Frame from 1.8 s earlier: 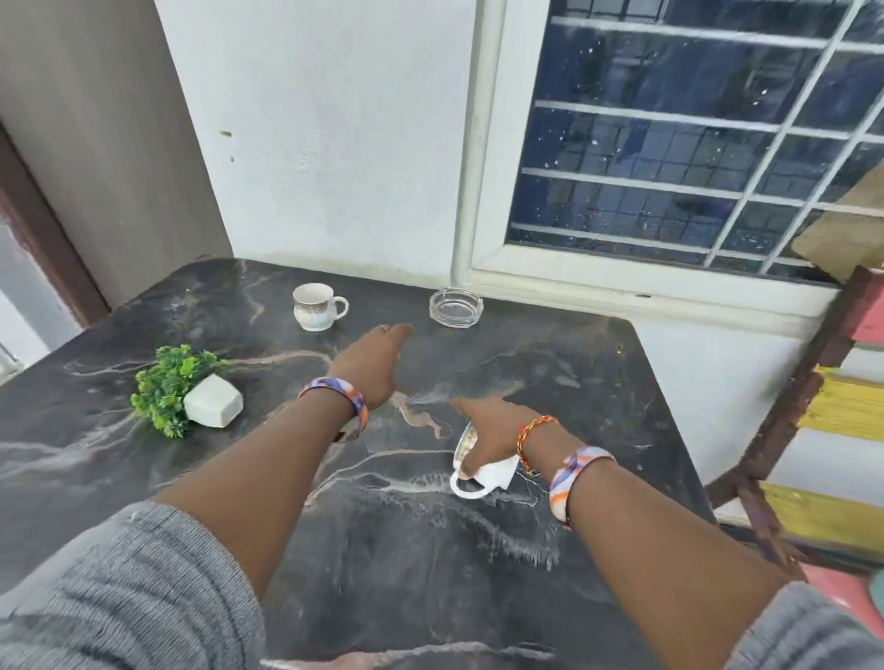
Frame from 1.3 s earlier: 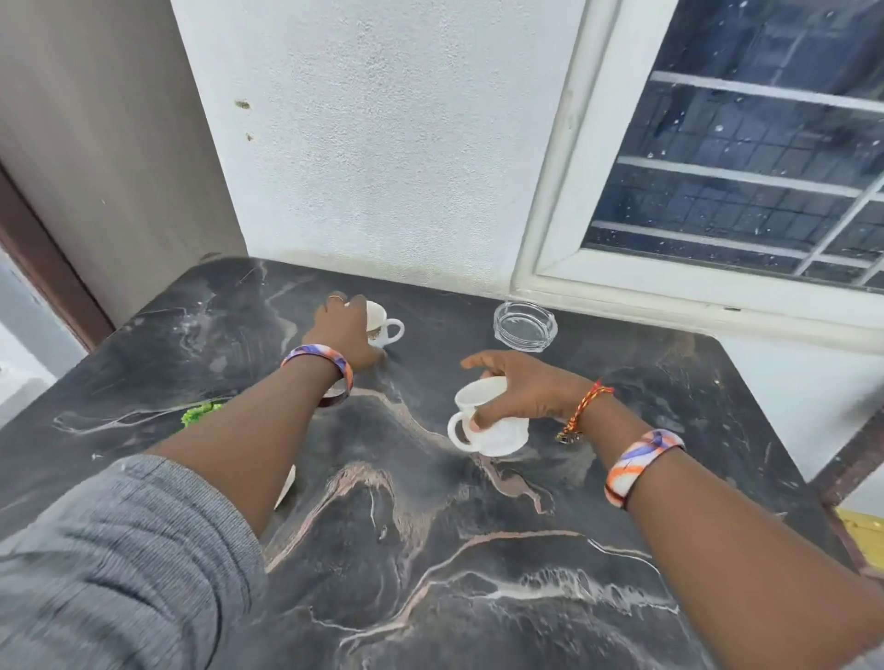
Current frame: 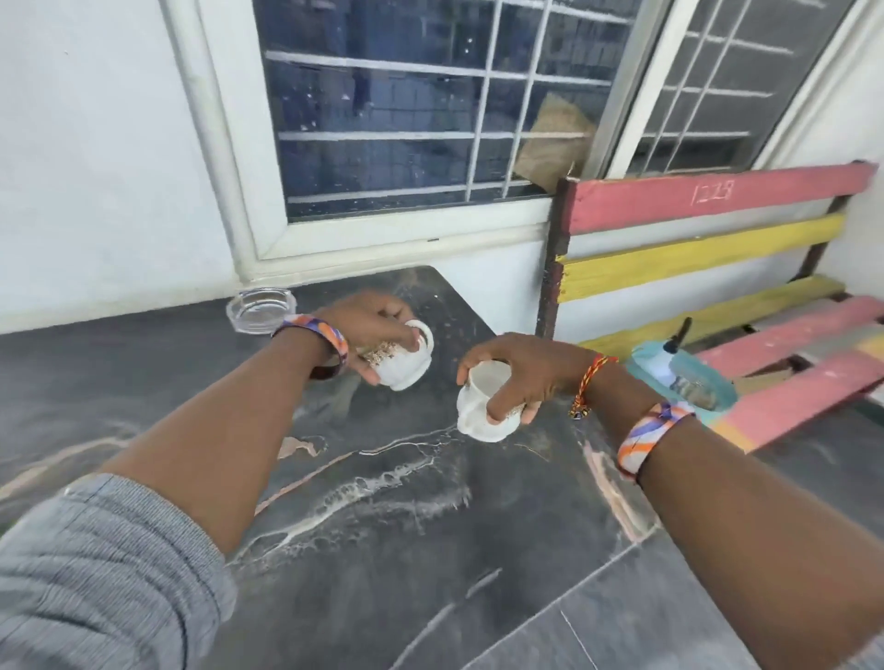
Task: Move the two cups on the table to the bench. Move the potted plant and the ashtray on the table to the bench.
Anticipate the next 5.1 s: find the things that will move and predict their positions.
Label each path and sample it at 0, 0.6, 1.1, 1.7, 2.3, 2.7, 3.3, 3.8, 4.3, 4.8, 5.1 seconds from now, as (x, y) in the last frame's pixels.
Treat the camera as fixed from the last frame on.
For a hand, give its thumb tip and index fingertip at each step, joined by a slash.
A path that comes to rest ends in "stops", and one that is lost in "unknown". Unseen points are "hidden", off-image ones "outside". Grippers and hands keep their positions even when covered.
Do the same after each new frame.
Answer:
white cup with gold pattern: (489, 402) outside outside (800, 409) (786, 397) (786, 404) (796, 403) stops
white cup with gold pattern: (401, 359) (856, 372) (853, 296) (815, 357) (775, 404) (776, 407) (784, 407) stops
left hand: (421, 346)/(419, 342) (816, 329)/(822, 347) (828, 281)/(833, 288) (831, 367)/(798, 356) (789, 407)/(758, 394) (796, 412)/(759, 396) (782, 376)/(773, 366) (705, 408)/(687, 396) (572, 468)/(546, 435) (229, 513)/(159, 513) outside
right hand: (488, 415)/(458, 388) outside outside (822, 421)/(801, 406) (810, 402)/(775, 391) (802, 407)/(775, 391) (778, 361)/(767, 364) (697, 386)/(684, 391) (557, 423)/(544, 431) (280, 463)/(275, 480) (80, 506)/(55, 498)

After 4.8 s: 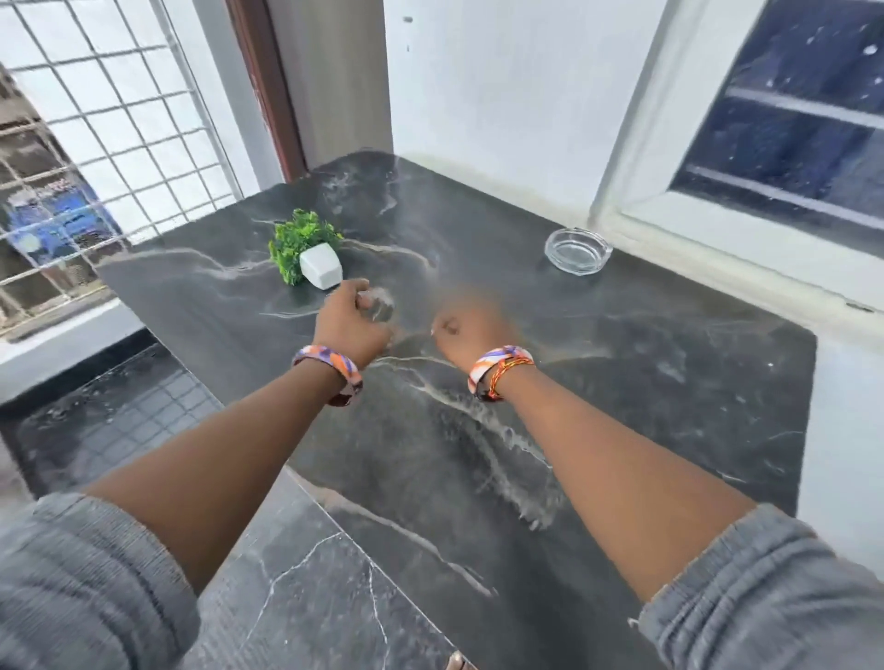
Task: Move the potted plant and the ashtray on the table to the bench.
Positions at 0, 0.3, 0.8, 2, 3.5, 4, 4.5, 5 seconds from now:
small green plant in white pot: (308, 251) (308, 251) (369, 206) (488, 187) hidden hidden outside outside
clear glass ashtray: (577, 251) (577, 251) (577, 251) (569, 260) hidden hidden hidden outside
left hand: (393, 319)/(374, 287) (313, 259)/(319, 270) (363, 187)/(363, 210) (508, 198)/(508, 208) unknown
right hand: (445, 327)/(435, 335) (370, 265)/(370, 255) (396, 192)/(385, 205) (592, 254)/(585, 274) unknown

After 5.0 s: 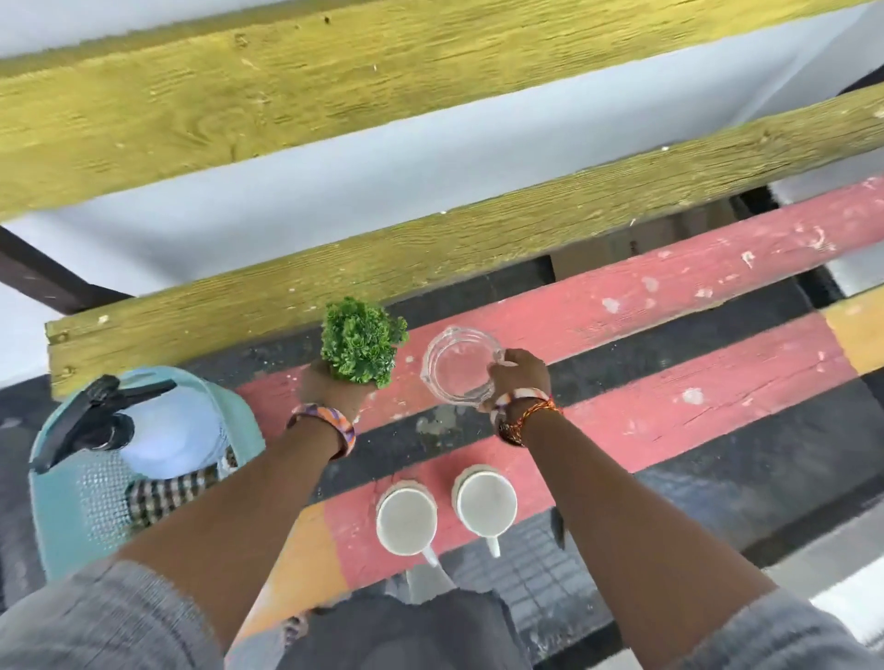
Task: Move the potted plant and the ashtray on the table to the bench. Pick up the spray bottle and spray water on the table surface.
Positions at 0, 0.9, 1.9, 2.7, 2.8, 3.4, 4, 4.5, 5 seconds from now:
small green plant in white pot: (360, 344) (373, 375) stops
clear glass ashtray: (463, 365) (455, 356) (429, 386) (429, 386) (429, 386) hidden hidden hidden hidden
white spray bottle with black nozzle: (159, 431) (159, 431) (147, 437) outside outside hidden hidden hidden hidden
left hand: (381, 384)/(355, 379) (357, 437)/(346, 416) outside outside unknown
right hand: (491, 367)/(493, 357) (488, 348)/(483, 330) (85, 441)/(185, 368) unknown

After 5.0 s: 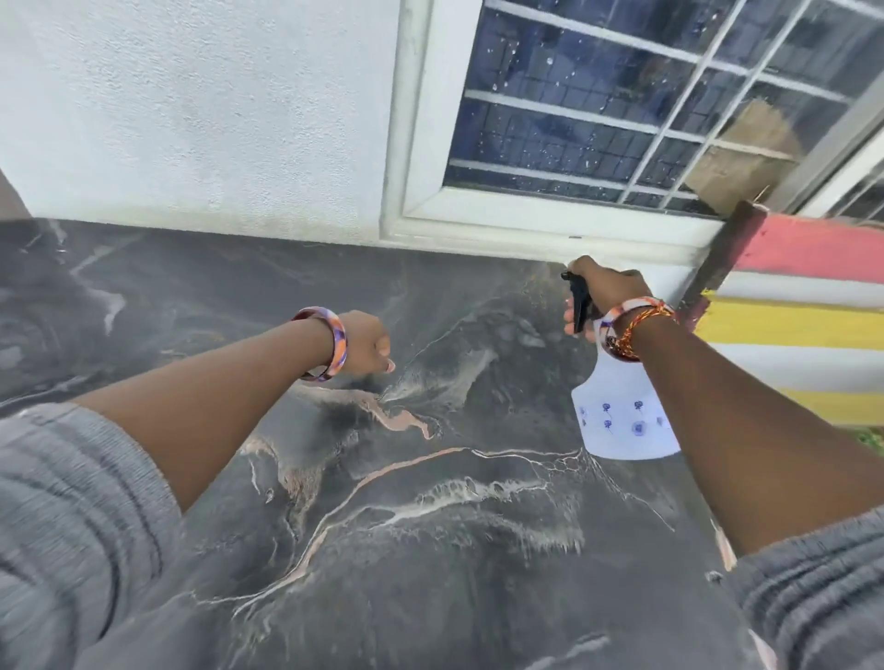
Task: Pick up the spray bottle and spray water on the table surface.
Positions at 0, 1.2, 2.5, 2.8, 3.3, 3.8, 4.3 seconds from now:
white spray bottle with black nozzle: (622, 394) outside (127, 471) (75, 669) outside outside outside
left hand: (390, 358)/(364, 368) (144, 631)/(152, 609) outside outside outside (313, 611)/(346, 595) outside/(759, 611)
right hand: (568, 266)/(565, 295) (414, 669)/outside outside outside outside outside outside

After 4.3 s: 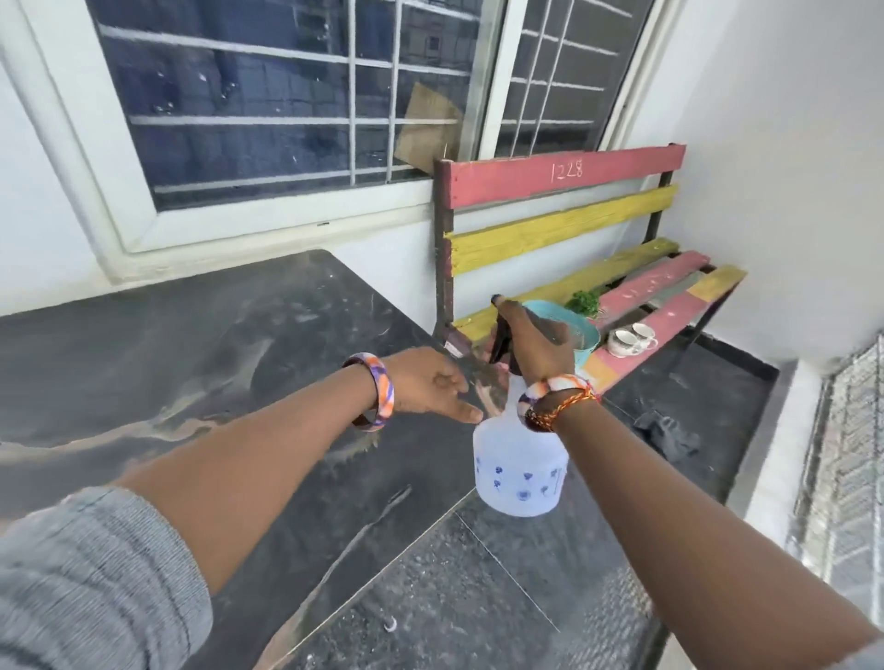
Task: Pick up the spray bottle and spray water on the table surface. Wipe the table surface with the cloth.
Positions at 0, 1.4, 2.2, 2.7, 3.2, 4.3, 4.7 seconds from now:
white spray bottle with black nozzle: (521, 449) (597, 289) (534, 314) stops
black and white checkered cloth: hidden (559, 358) (559, 358) (551, 351) (570, 317) (461, 246) (370, 279)
left hand: (489, 417)/(464, 402) (565, 286)/(558, 282) (518, 325)/(523, 327) (522, 321)/(522, 329) (568, 319)/(561, 319) (432, 185)/(417, 216) (308, 259)/(295, 255)
right hand: (496, 295)/(494, 330) (589, 272)/(591, 267) (532, 311)/(535, 311) (552, 360)/(559, 364) (579, 303)/(589, 303) (499, 221)/(498, 213) (408, 210)/(410, 204)

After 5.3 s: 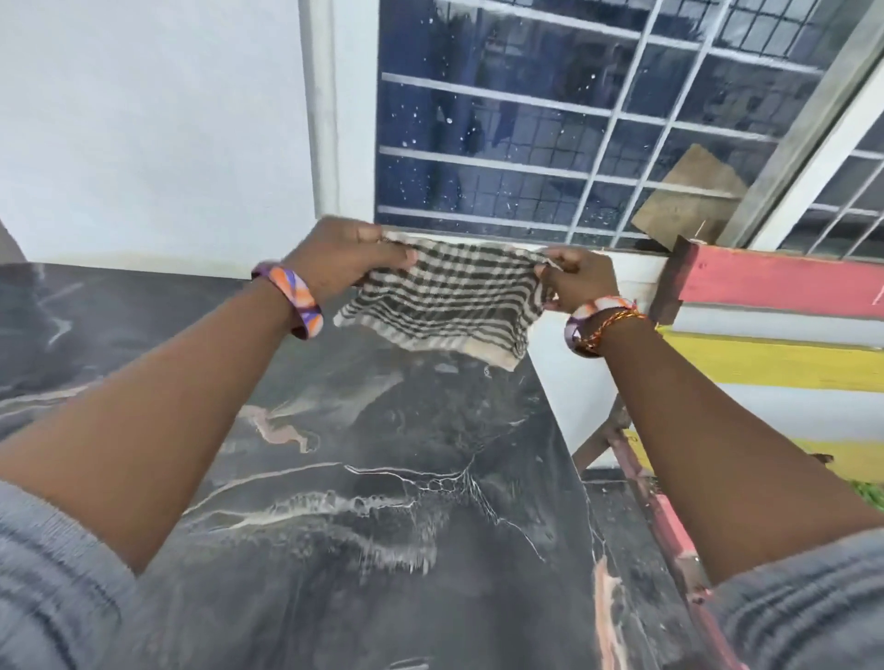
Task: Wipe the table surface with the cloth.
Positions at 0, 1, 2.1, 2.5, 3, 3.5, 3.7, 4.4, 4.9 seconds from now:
black and white checkered cloth: (449, 297) (430, 418) (486, 340) (347, 324) (460, 336) (493, 383) (487, 402) (325, 336) (457, 330)
left hand: (415, 258)/(413, 260) (347, 326)/(343, 324) (310, 326)/(314, 312) (309, 323)/(312, 314) (306, 323)/(308, 313) (307, 324)/(309, 320) (308, 326)/(310, 321) (258, 303)/(271, 306) (358, 316)/(370, 319)
right hand: (539, 271)/(527, 261) (412, 375)/(411, 347) (480, 305)/(495, 295) (314, 300)/(316, 283) (454, 302)/(468, 292) (501, 342)/(526, 339) (487, 362)/(520, 357) (297, 313)/(294, 295) (452, 302)/(466, 292)

